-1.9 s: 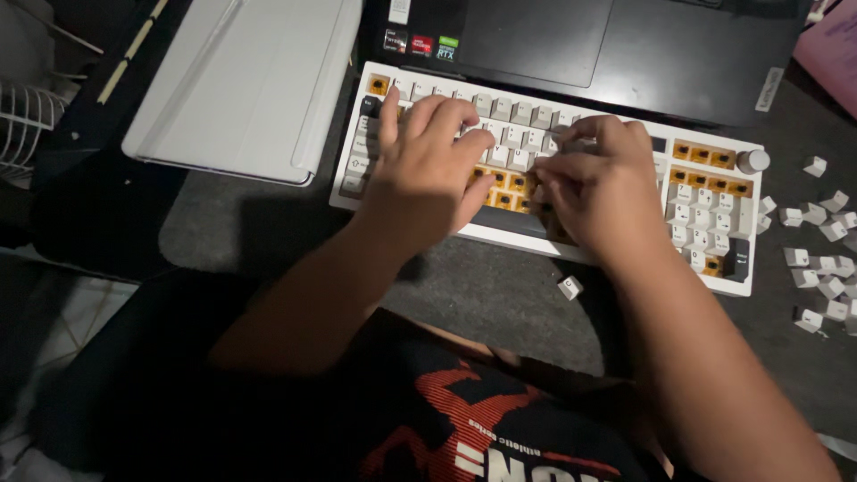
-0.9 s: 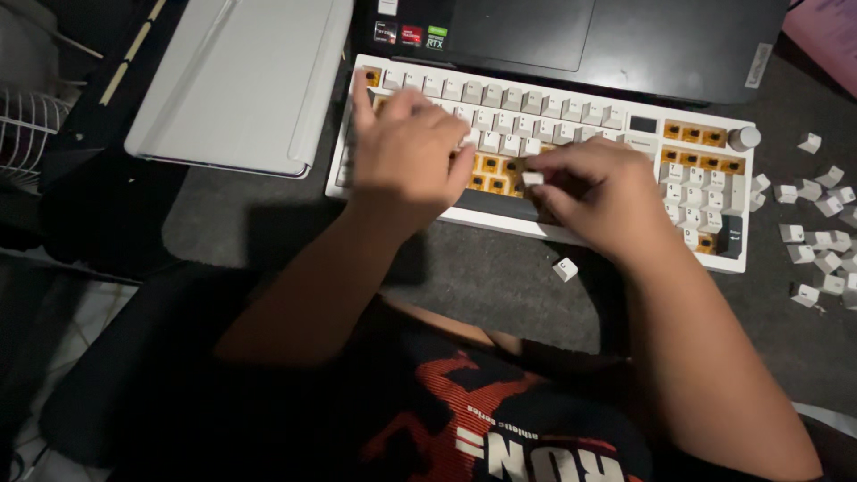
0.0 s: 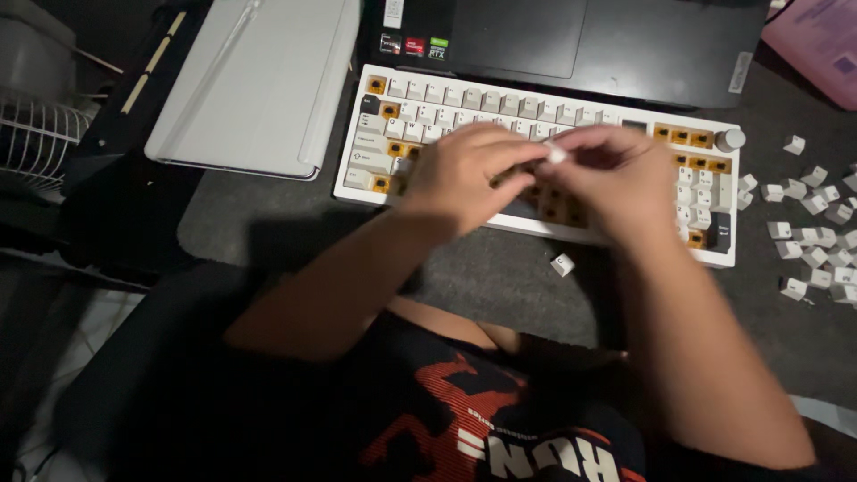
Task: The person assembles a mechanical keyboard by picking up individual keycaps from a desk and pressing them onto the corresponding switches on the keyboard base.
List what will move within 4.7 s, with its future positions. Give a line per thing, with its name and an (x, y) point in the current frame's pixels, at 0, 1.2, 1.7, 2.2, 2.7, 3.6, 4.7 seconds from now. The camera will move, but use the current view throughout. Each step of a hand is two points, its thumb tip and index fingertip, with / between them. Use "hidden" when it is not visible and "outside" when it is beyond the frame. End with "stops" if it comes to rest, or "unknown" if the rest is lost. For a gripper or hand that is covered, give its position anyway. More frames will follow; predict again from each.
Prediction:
white O keycap: (554, 154) hidden hidden hidden (533, 175) hidden hidden
left hand: (528, 176)/(540, 151) (505, 191)/(514, 156) (507, 181)/(542, 120) (493, 178)/(541, 139) (495, 167)/(514, 152) (501, 181)/(518, 172) (521, 191)/(518, 143)
right hand: (551, 167)/(559, 146) (538, 180)/(542, 167) (538, 189)/(546, 162) (530, 194)/(538, 162) (535, 186)/(541, 165) (547, 178)/(544, 170) (536, 181)/(564, 161)

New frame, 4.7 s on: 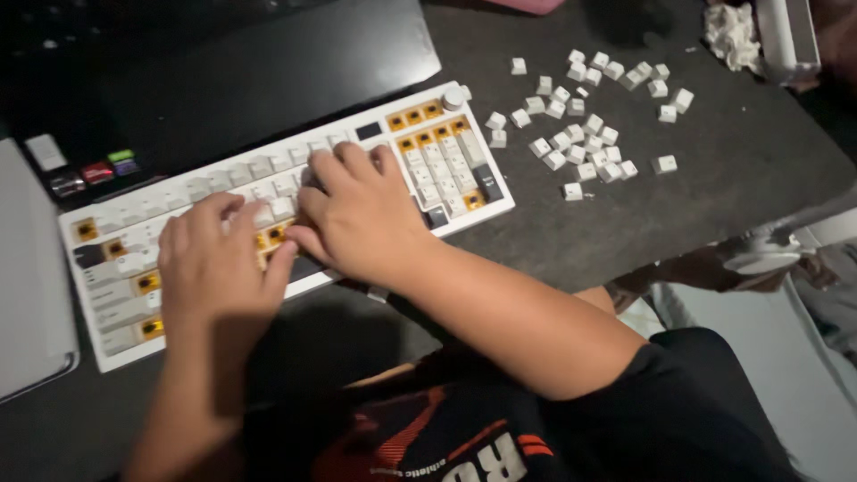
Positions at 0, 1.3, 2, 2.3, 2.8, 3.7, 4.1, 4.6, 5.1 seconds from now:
white P keycap: (628, 169) hidden hidden hidden (434, 225) (326, 220) (323, 215) hidden hidden
left hand: (294, 246)/(262, 204) (300, 246)/(256, 200) (302, 261)/(244, 211) (301, 264)/(236, 209) (319, 266)/(316, 231) (281, 252)/(269, 221) (279, 260)/(273, 236) (297, 260)/(278, 203) (309, 255)/(257, 211)
right hand: (293, 236)/(309, 203) (585, 138)/(583, 102) (629, 169)/(638, 151) (628, 171)/(645, 158) (445, 247)/(418, 217) (333, 225)/(324, 215) (342, 224)/(327, 214) (338, 220)/(320, 213) (294, 265)/(296, 213)

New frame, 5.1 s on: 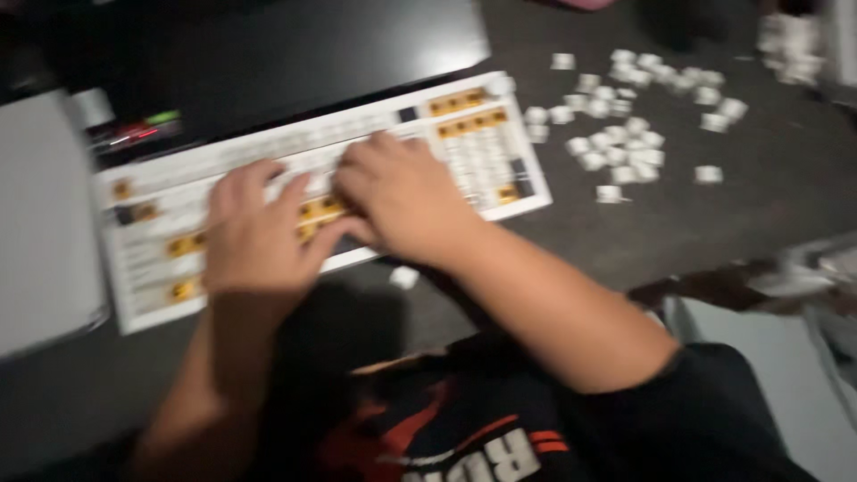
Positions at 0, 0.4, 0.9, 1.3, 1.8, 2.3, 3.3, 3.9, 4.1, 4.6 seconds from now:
left hand: (349, 225)/(304, 175) (353, 230)/(313, 184) (347, 236)/(300, 186) (324, 229)/(279, 166) (342, 239)/(294, 187) (347, 238)/(306, 183) (342, 229)/(283, 159) (336, 233)/(289, 184) (337, 229)/(292, 175) (341, 232)/(282, 166)
right hand: (334, 232)/(343, 181) (348, 230)/(350, 185) (333, 242)/(340, 188) (333, 240)/(320, 163) (337, 242)/(334, 179) (331, 245)/(332, 184) (342, 236)/(335, 170) (342, 236)/(344, 169) (340, 242)/(348, 174) (354, 242)/(356, 169)

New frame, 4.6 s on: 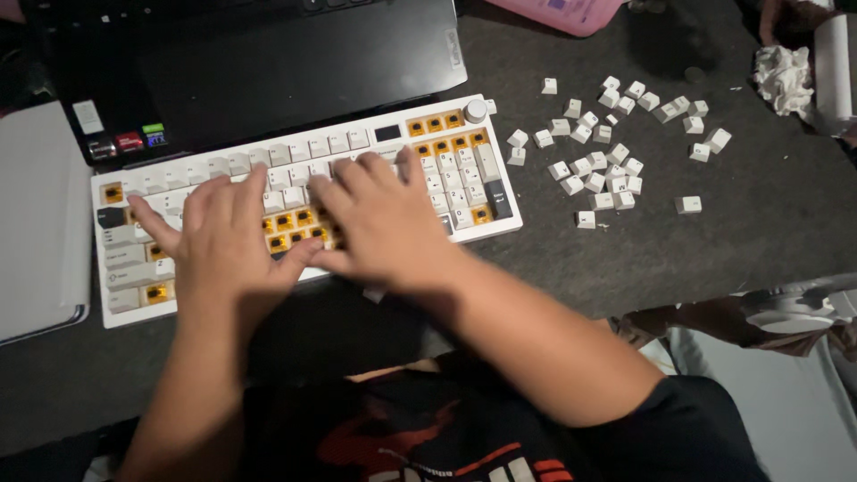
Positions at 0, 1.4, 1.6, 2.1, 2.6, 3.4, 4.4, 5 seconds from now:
white symbol keycap: (542, 138) (436, 188) (411, 210) (328, 222) (303, 207) (303, 205) (314, 211) (316, 209)
left hand: (317, 240)/(259, 176) (384, 231)/(389, 185) (404, 238)/(408, 201) (327, 235)/(327, 203) (302, 219)/(299, 194) (302, 218)/(298, 193) (311, 225)/(308, 201) (314, 224)/(311, 200)
right hand: (325, 250)/(328, 179) (449, 189)/(466, 191) (409, 220)/(426, 215) (370, 291)/(368, 284) (361, 302)/(358, 294) (359, 306)/(363, 304) (354, 318)/(359, 317) (415, 312)/(411, 300)

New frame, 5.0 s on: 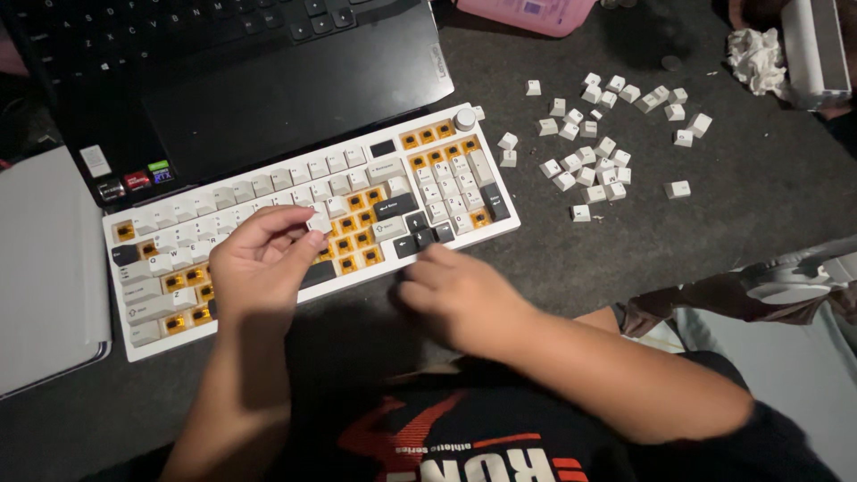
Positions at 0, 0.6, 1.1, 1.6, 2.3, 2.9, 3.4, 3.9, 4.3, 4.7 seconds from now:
white symbol keycap: (319, 222) (327, 222) (338, 225) (347, 225) (360, 228) (358, 230) (359, 239) (364, 242) (347, 230) (352, 210)
bunch of white keycaps: (666, 100) (666, 100) (666, 100) (666, 100) (671, 98) (611, 89) (586, 124) (549, 126) (575, 133) (575, 133)
left hand: (318, 237)/(313, 214) (325, 237)/(320, 213) (336, 239)/(331, 213) (343, 239)/(339, 217) (354, 245)/(352, 219) (357, 246)/(354, 221) (355, 251)/(350, 228) (362, 254)/(361, 227) (340, 244)/(329, 206) (308, 253)/(299, 221)
right hand: (423, 315)/(419, 303) (545, 234)/(535, 229) (547, 216)/(547, 212) (820, 98)/(797, 94) (787, 38)/(727, 49) (647, 28)/(598, 56) (631, 58)/(583, 85) (513, 150)/(510, 127) (348, 257)/(343, 222) (362, 218)/(361, 190)

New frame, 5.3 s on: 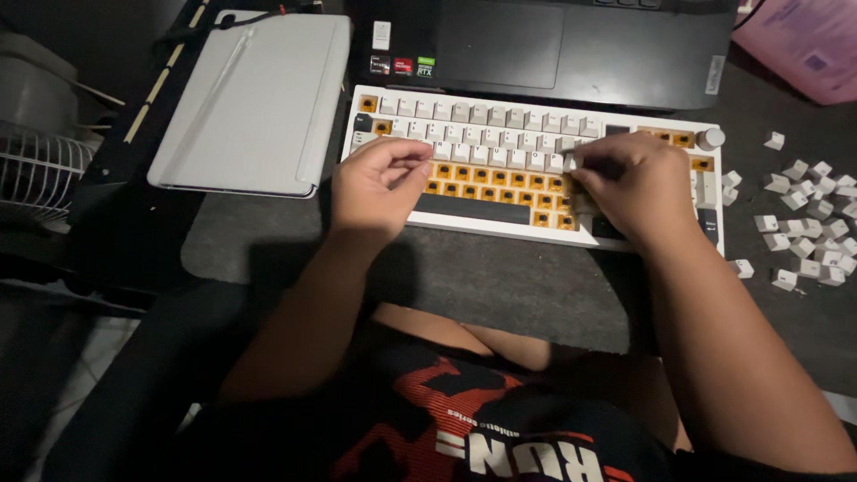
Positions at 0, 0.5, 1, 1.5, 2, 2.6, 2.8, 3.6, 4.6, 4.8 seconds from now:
left hand: (425, 165)/(428, 147) (421, 164)/(424, 147) (352, 151)/(361, 128) (347, 157)/(367, 133) (454, 176)/(462, 156) (411, 161)/(412, 140) (396, 174)/(389, 142) (555, 223)/(565, 173) (785, 183)/(803, 180) (776, 185)/(784, 187)
right hand: (578, 169)/(581, 147) (583, 173)/(583, 170) (570, 184)/(583, 167) (528, 207)/(567, 162) (505, 231)/(547, 163) (500, 233)/(520, 173) (497, 240)/(528, 169) (562, 238)/(586, 196) outside outside

